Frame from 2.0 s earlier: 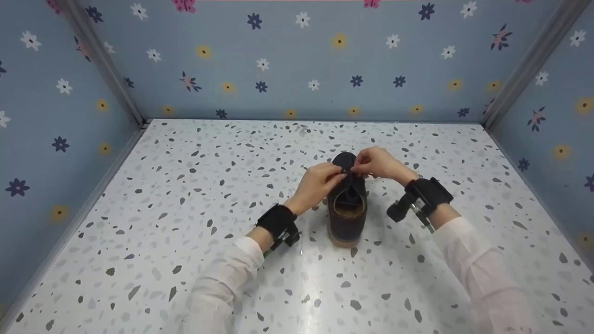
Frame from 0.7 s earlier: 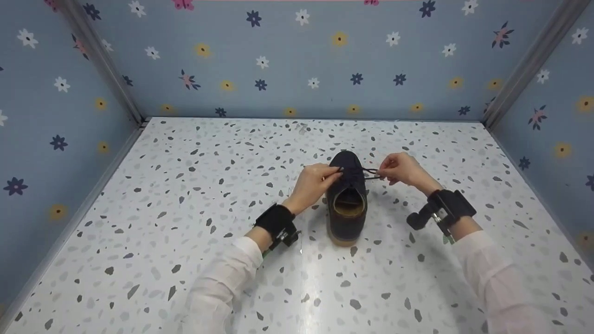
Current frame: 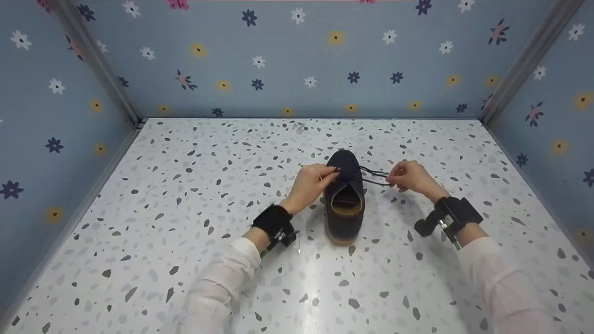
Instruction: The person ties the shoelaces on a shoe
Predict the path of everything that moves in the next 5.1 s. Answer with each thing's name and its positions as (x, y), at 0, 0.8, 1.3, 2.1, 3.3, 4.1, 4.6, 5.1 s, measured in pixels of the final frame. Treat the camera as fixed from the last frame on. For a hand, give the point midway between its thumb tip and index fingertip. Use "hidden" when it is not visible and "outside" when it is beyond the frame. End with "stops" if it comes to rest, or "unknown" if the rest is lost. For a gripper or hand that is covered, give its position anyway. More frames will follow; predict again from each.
right hand: (382, 174) (356, 175) (362, 177) (379, 172) (387, 172) (390, 173) (392, 173) (395, 171)

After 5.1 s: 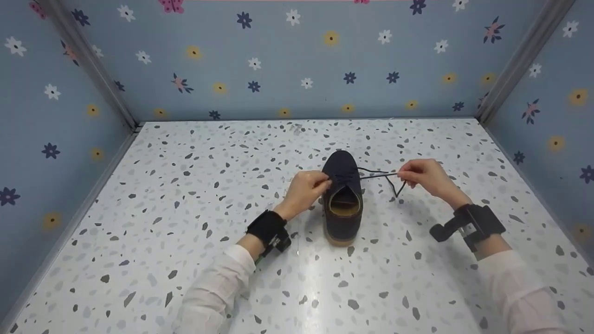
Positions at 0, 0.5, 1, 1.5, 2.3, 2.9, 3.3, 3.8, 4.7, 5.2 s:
black shoelace: (373, 175) (373, 175) (374, 174) (375, 176) (376, 177) (376, 178) (375, 177) (375, 174) (369, 171) (363, 168)
right hand: (393, 170) (396, 169) (401, 166) (403, 168) (403, 170) (403, 171) (401, 171) (404, 167) (395, 154) (382, 137)

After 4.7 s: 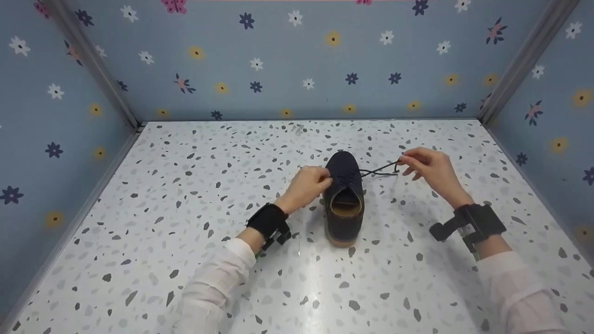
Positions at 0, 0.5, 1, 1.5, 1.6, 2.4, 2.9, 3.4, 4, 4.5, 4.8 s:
black shoelace: (370, 172) (365, 169) (359, 164) (345, 154) (342, 153) (323, 159) (323, 156) (329, 160) (333, 165) (337, 162) (337, 161)
left hand: (323, 177) (323, 177) (323, 179) (323, 178) (323, 178) (322, 181) (323, 181) (324, 180) (327, 176) (326, 154) (329, 152)
right hand: (397, 155) (383, 138) (358, 127) (334, 123) (331, 125) (306, 143) (312, 143) (331, 150) (333, 170) (337, 168) (337, 167)

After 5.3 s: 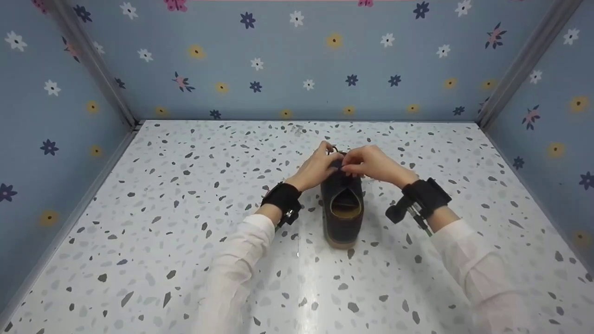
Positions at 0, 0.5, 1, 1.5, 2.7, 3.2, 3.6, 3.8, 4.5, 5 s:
black shoelace: (340, 162) (339, 165) (339, 169) (338, 172) (342, 177) (347, 183) (350, 186) (353, 188) (368, 201) (368, 201)
left hand: (334, 159) (329, 164) (324, 166) (318, 170) (329, 176) (336, 183) (346, 194) (352, 201) (371, 222) (367, 217)

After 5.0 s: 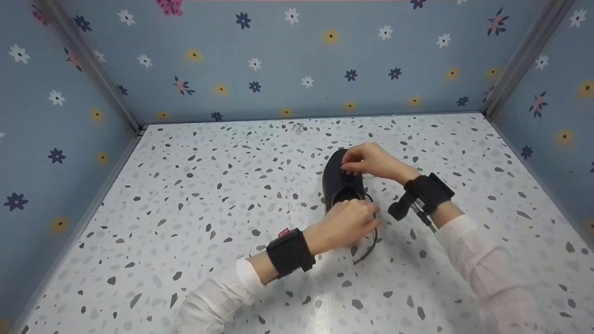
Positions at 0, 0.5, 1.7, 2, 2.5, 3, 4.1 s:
black shoelace: (368, 198) (369, 197) (360, 185) stops
left hand: (368, 213) (320, 165) (335, 171) stops

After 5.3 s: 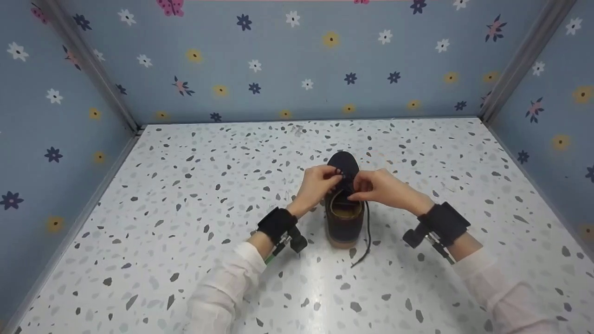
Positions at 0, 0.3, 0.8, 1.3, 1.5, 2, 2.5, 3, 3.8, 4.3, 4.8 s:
black shoelace: (356, 193) (356, 192) (356, 189) (354, 186) (354, 186) stops
right hand: (348, 189) (350, 190) (350, 182) (347, 175) (347, 174) (344, 171) (344, 173) (345, 170) (341, 170) (342, 172) (343, 167)

